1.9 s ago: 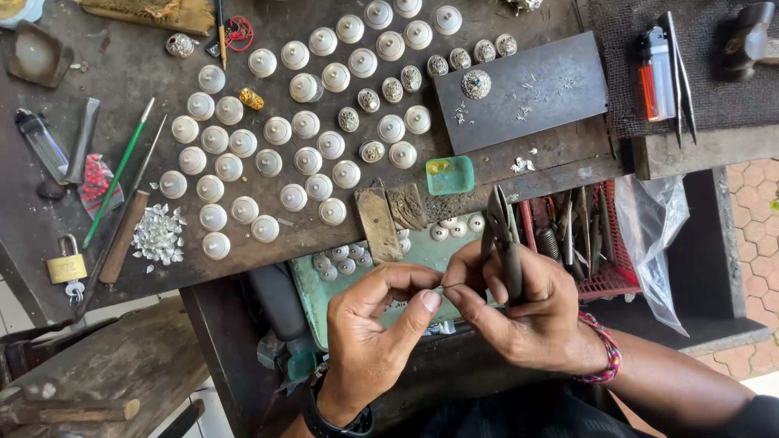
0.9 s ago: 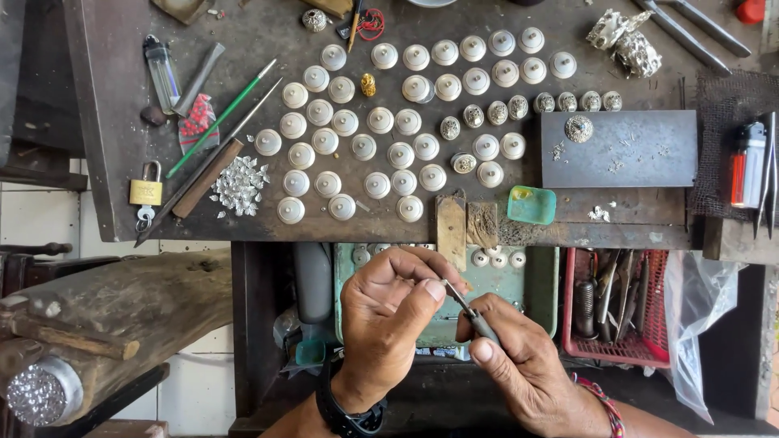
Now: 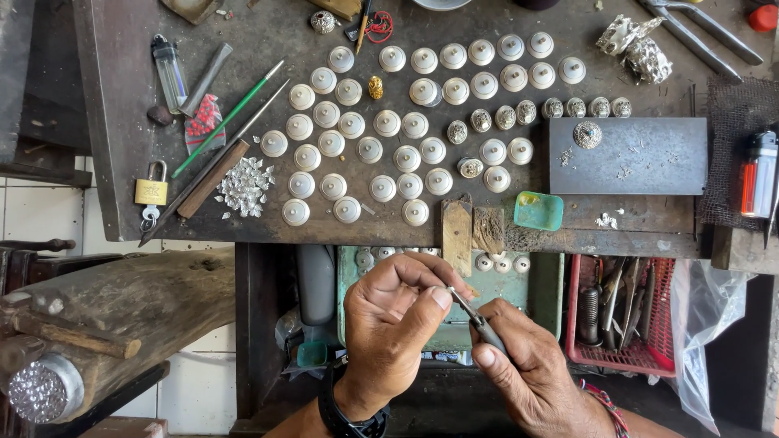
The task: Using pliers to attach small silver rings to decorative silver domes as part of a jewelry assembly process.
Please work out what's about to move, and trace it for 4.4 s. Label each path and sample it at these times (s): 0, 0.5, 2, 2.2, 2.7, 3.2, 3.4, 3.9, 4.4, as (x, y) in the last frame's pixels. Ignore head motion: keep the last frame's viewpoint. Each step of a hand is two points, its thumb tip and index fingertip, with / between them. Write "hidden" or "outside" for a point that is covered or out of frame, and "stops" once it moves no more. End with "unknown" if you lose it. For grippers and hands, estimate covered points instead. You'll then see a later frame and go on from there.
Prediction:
grey-handled pliers: (483, 328) (483, 329) (564, 333) (512, 328) (495, 330) (495, 328) (493, 331) (531, 337) (585, 345)
tiny silver leaf-shaped piece: (450, 290) (447, 286) (502, 317) (464, 294) (453, 291) (453, 292) (453, 293) (463, 302) (532, 328)
left hand: (446, 291)/(442, 299) (442, 288)/(443, 298) (497, 310)/(494, 321) (457, 291)/(460, 300) (447, 288)/(442, 295) (447, 288)/(443, 297) (446, 290)/(442, 299) (456, 295)/(457, 307) (529, 327)/(523, 330)
right hand: (481, 350)/(475, 355) (479, 348)/(494, 361) (513, 337)/(571, 360) (511, 346)/(499, 358) (498, 351)/(491, 364) (498, 350)/(495, 358) (494, 350)/(502, 360) (507, 353)/(532, 358) (540, 336)/(580, 329)

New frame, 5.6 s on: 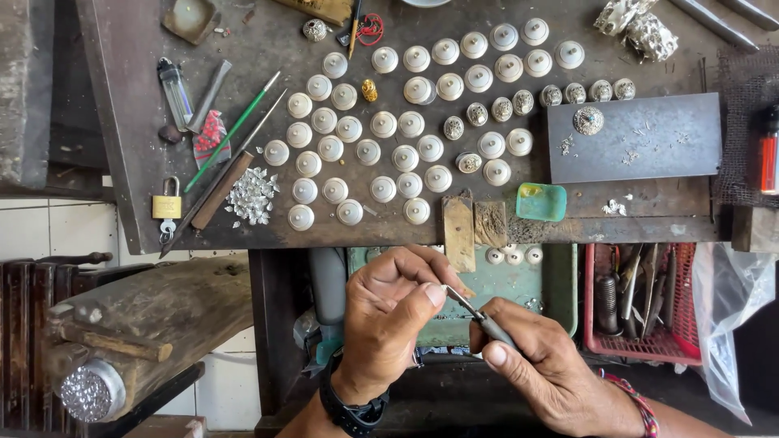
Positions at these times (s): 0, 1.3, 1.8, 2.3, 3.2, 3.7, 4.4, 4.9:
grey-handled pliers: (489, 326) (493, 328) (573, 348) (566, 337) (488, 329) (493, 330) (573, 346) (575, 326)
tiny silver leaf-shaped piece: (444, 287) (446, 291) (523, 325) (517, 321) (445, 293) (446, 294) (511, 325) (511, 321)
left hand: (439, 289)/(436, 297) (440, 294)/(438, 298) (521, 325)/(516, 327) (514, 318)/(513, 324) (439, 292)/(434, 296) (439, 295)/(437, 299) (503, 321)/(507, 330) (502, 316)/(508, 326)
right hand: (494, 347)/(478, 358) (491, 349)/(500, 358) (535, 334)/(573, 355) (528, 329)/(570, 343) (486, 349)/(480, 360) (492, 350)/(504, 360) (518, 337)/(587, 357) (520, 327)/(561, 342)

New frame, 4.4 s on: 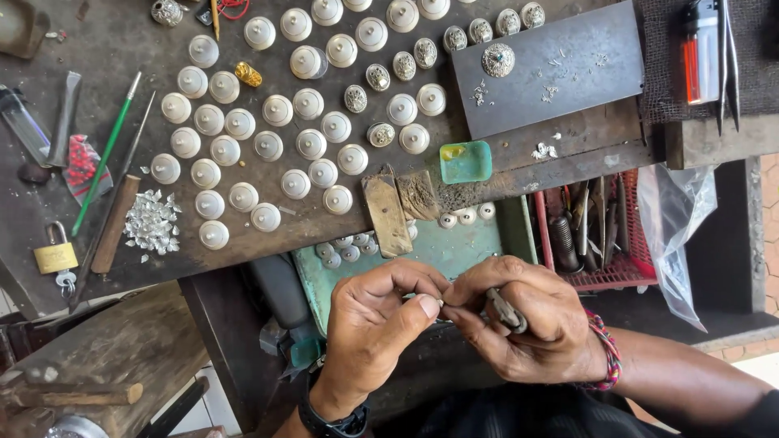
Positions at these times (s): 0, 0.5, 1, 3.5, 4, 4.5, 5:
grey-handled pliers: (505, 311) (505, 290) (516, 275) hidden hidden hidden (524, 299)
tiny silver leaf-shaped piece: (441, 302) (441, 297) (456, 294) hidden hidden hidden hidden
tiny silver leaf-shaped piece: hidden hidden hidden hidden (148, 237) (148, 235) (459, 278)
left hand: (433, 299)/(439, 308) (432, 294)/(441, 302) (432, 286)/(446, 299) (117, 266)/(107, 253) (146, 247)/(140, 232) (146, 247)/(133, 250) (440, 276)/(413, 268)
right hand: (451, 313)/(519, 321) (451, 302)/(493, 310) (460, 298)/(517, 312) unknown

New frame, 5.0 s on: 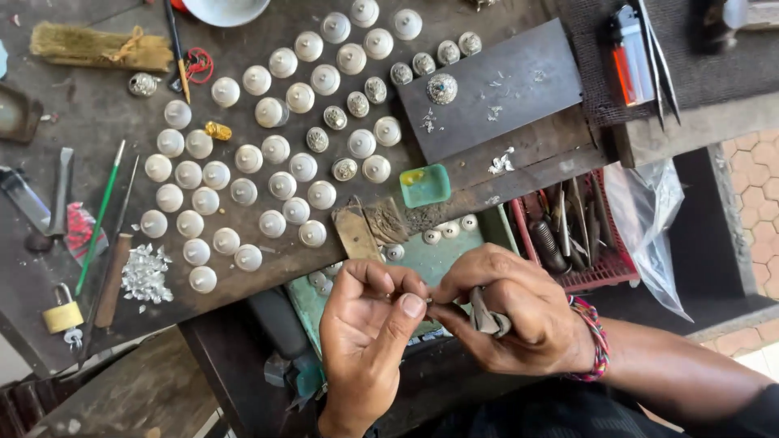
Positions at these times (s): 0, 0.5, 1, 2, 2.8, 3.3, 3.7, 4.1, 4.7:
grey-handled pliers: (487, 315) (460, 300) (468, 291) (390, 321) (388, 319) (388, 318) (397, 319) (400, 315) (447, 291)
tiny silver leaf-shaped piece: (428, 301) (417, 295) (422, 293) (319, 305) (319, 309) (320, 308) (320, 310) (321, 308) (375, 315)
left hand: (412, 300)/(388, 294) (413, 300)/(392, 297) (419, 299)/(415, 291) (311, 310)/(314, 315) (313, 311)/(315, 317) (314, 311)/(316, 318) (312, 312)/(318, 320) (315, 309)/(317, 319) (369, 317)/(369, 324)
right hand: (430, 309)/(485, 314) (427, 294)/(469, 306) (435, 292)/(451, 291) (386, 344)/(391, 346) (385, 343)/(400, 347) (385, 344)/(399, 345) (393, 341)/(416, 340) (398, 339)/(425, 336) (417, 308)/(439, 305)

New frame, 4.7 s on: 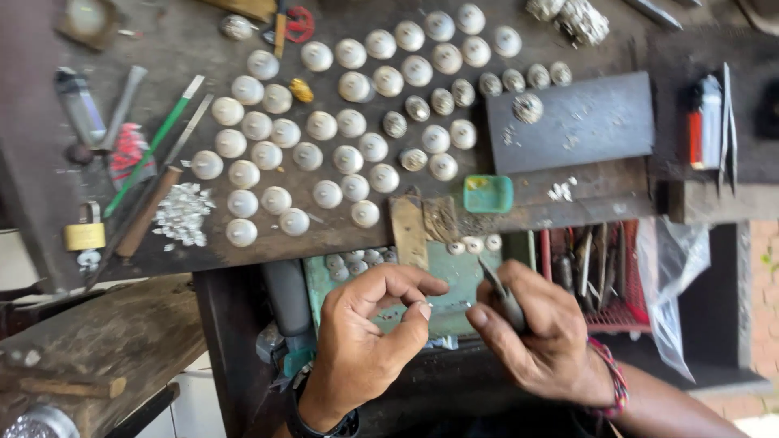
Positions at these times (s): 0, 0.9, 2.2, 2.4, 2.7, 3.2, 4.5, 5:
grey-handled pliers: (505, 298) (519, 318) (452, 318) (453, 316) (520, 333) (528, 320) (448, 326) (448, 326)
tiny silver leaf-shaped piece: (430, 305) (453, 310) (392, 294) (390, 292) (454, 312) (481, 312) (395, 296) (394, 296)
left hand: (423, 306)/(423, 313) (445, 304)/(448, 312) (383, 292)/(385, 299) (382, 290)/(387, 297) (441, 308)/(444, 316) (474, 314)/(471, 312) (389, 301)/(388, 305) (389, 301)/(386, 306)
right hand: (473, 308)/(492, 310) (462, 329)/(525, 331) (448, 341)/(474, 346) (452, 341)/(477, 347) (472, 331)/(523, 340) (495, 319)/(520, 310) (449, 352)/(446, 363) (448, 350)/(455, 359)

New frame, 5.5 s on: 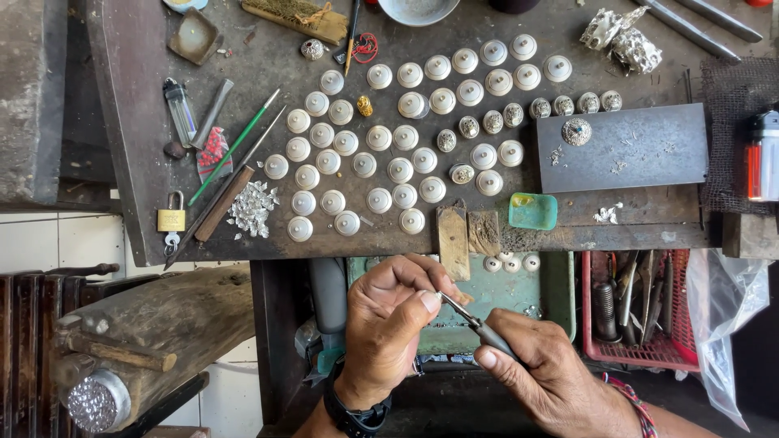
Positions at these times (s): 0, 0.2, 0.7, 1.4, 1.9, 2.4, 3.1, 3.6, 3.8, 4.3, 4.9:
grey-handled pliers: (484, 331) (519, 335) (567, 338) (524, 325) (486, 333) (483, 332) (484, 332) (566, 356) (564, 348) (573, 338) (693, 207)
tiny silver leaf-shaped piece: (439, 294) (450, 305) (519, 322) (467, 306) (441, 297) (440, 296) (440, 296) (492, 330) (502, 329) (510, 323) (648, 214)
left hand: (434, 299)/(433, 303) (448, 306)/(450, 311) (514, 323)/(509, 323) (461, 304)/(462, 312) (435, 300)/(434, 304) (434, 298)/(432, 302) (432, 300)/(433, 303) (485, 325)/(485, 335) (494, 328)/(494, 334) (494, 321)/(501, 331) (525, 328)/(515, 316)
right hand: (483, 352)/(505, 367) (499, 351)/(518, 357) (535, 332)/(561, 335) (507, 347)/(515, 355) (488, 355)/(481, 367) (484, 354)/(482, 369) (481, 353)/(502, 365) (511, 345)/(570, 363) (514, 341)/(568, 347) (517, 333)/(565, 327) (655, 225)/(657, 226)

